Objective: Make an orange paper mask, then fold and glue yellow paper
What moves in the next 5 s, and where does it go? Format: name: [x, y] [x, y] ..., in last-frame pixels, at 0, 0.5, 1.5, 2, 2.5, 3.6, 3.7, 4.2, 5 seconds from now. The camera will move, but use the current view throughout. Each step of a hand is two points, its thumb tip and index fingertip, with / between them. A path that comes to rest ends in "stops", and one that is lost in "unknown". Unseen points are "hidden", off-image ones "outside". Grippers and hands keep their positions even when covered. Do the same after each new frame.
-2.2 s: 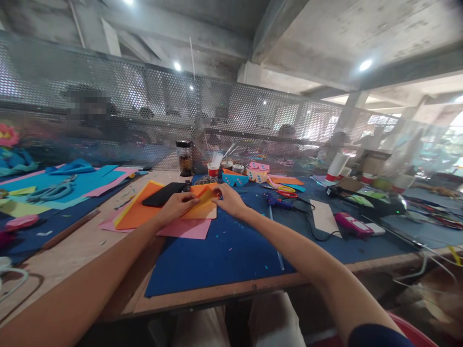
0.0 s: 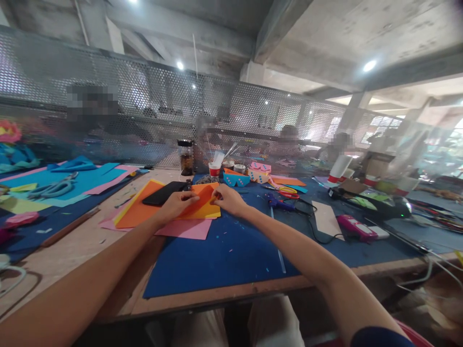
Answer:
orange paper sheet: [156, 208] [160, 210] [156, 208] [177, 204] [176, 205] [181, 200] [181, 197] [186, 192] [184, 183]
black smartphone: [163, 193] [163, 193] [163, 193] [179, 189] [176, 189] [173, 195] stops
left hand: [201, 197]/[200, 203] [200, 211]/[203, 208] [189, 204]/[195, 203] [183, 193]/[177, 188] [175, 196]/[162, 188] [193, 210]/[192, 197] [188, 204]/[186, 202] [177, 201]/[180, 197] [179, 205]/[182, 199]
right hand: [212, 202]/[213, 199] [213, 207]/[211, 207] [215, 206]/[214, 208] [216, 206]/[214, 207] [216, 206]/[214, 207] [218, 200]/[216, 201] [218, 199]/[216, 201] [219, 196]/[217, 198] [220, 194]/[216, 195]

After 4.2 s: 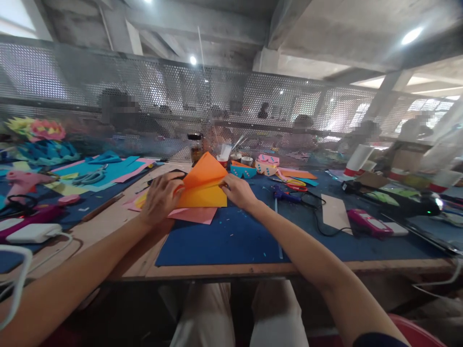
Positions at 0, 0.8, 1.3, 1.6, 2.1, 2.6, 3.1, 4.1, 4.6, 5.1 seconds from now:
orange paper sheet: [192, 180] [191, 173] [190, 170] [197, 179] [178, 147] [169, 146] [159, 192] [149, 193] [156, 190] [155, 189]
yellow paper sheet: [199, 198] [199, 196] [199, 194] [196, 196] [187, 196] [185, 195] [202, 196] [203, 192] [219, 196] [218, 194]
left hand: [184, 189]/[187, 185] [187, 193]/[190, 187] [188, 192]/[188, 179] [182, 192]/[195, 185] [150, 160]/[159, 147] [143, 167]/[161, 156] [168, 205]/[174, 208] [180, 199]/[189, 190] [181, 205]/[193, 199] [180, 205]/[190, 199]
right hand: [223, 185]/[220, 187] [223, 183]/[219, 184] [230, 183]/[228, 183] [230, 186]/[227, 186] [229, 187]/[227, 187] [229, 187]/[227, 188] [229, 189]/[226, 189] [236, 169]/[233, 168] [284, 195]/[283, 190] [292, 199]/[288, 194]

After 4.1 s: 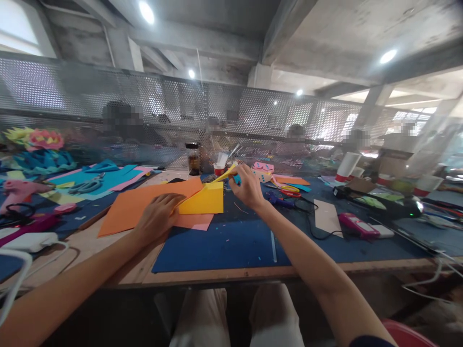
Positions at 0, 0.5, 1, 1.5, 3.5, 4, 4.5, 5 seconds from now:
orange paper sheet: [148, 200] [151, 198] [150, 197] [160, 194] hidden [148, 204] [157, 205] [157, 205]
yellow paper sheet: [201, 200] [216, 203] [216, 201] [217, 200] hidden [219, 210] [231, 216] [233, 216]
blue hot glue gun: [281, 200] [274, 198] [276, 199] [280, 199] [313, 194] [318, 197] stops
left hand: [178, 207]/[187, 197] [179, 213]/[191, 206] [178, 213]/[188, 207] [177, 214]/[185, 205] unknown
right hand: [233, 177]/[230, 176] [279, 201]/[278, 196] [287, 205]/[283, 200] [285, 205]/[287, 200] [315, 192]/[317, 187] [262, 233]/[255, 225] [279, 249]/[272, 247] [276, 249]/[275, 247]

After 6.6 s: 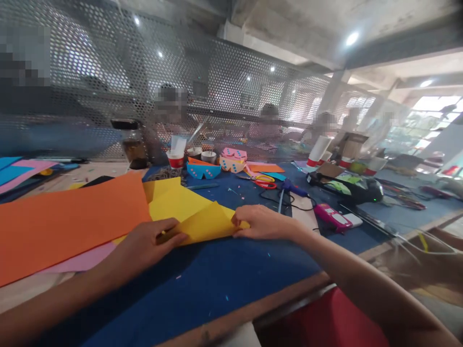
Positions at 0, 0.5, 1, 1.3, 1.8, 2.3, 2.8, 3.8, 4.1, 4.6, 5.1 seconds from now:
right hand: [235, 236]/[236, 229] [228, 223]/[239, 224] [233, 213]/[238, 217] [236, 215]/[242, 217] [238, 215]/[243, 218] [240, 214]/[245, 217] [241, 212]/[247, 217] [241, 212]/[250, 217] stops

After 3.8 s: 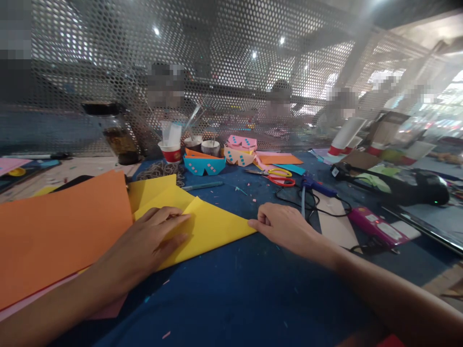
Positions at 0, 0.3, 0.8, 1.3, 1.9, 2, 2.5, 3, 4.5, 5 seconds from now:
yellow paper sheet: [190, 227] [190, 226] [190, 226] [191, 226] [190, 226] [190, 226] [194, 221] stops
left hand: [188, 233]/[193, 219] [189, 234]/[193, 219] [189, 234]/[193, 217] [192, 246]/[195, 217] [193, 246]/[197, 218] [193, 246]/[197, 218] [190, 243]/[194, 216] [187, 241]/[191, 217] unknown
right hand: [253, 221]/[264, 227] [253, 221]/[265, 226] [253, 220]/[265, 225] [254, 219]/[266, 225] [254, 220]/[266, 225] [255, 220]/[265, 225] [257, 209]/[268, 221] [254, 215]/[259, 220] [259, 225]/[264, 226] [259, 226]/[264, 226]

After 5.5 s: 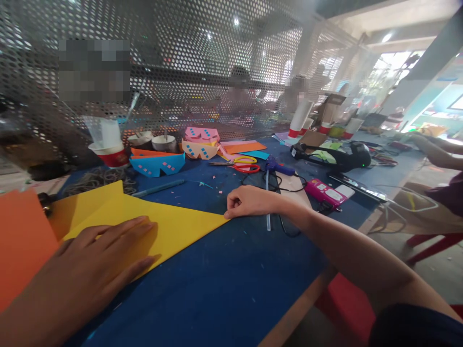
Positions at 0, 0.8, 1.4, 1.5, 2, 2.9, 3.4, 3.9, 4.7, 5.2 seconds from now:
yellow paper sheet: [153, 229] [149, 238] [153, 233] [153, 232] [155, 228] [143, 236] stops
left hand: [147, 255]/[154, 227] [154, 257]/[157, 226] [149, 254]/[153, 226] [148, 254]/[153, 226] [144, 253]/[153, 225] [153, 255]/[158, 227] [154, 258]/[156, 228] [153, 257]/[157, 228] [154, 257]/[158, 228] [153, 262]/[157, 228]
right hand: [225, 217]/[232, 215] [226, 217]/[233, 216] [227, 217]/[233, 214] [229, 218]/[233, 214] [239, 214]/[232, 214] [197, 242]/[194, 236] [204, 230]/[209, 231] [199, 237]/[195, 231] [173, 298]/[155, 265] [174, 299]/[158, 268]

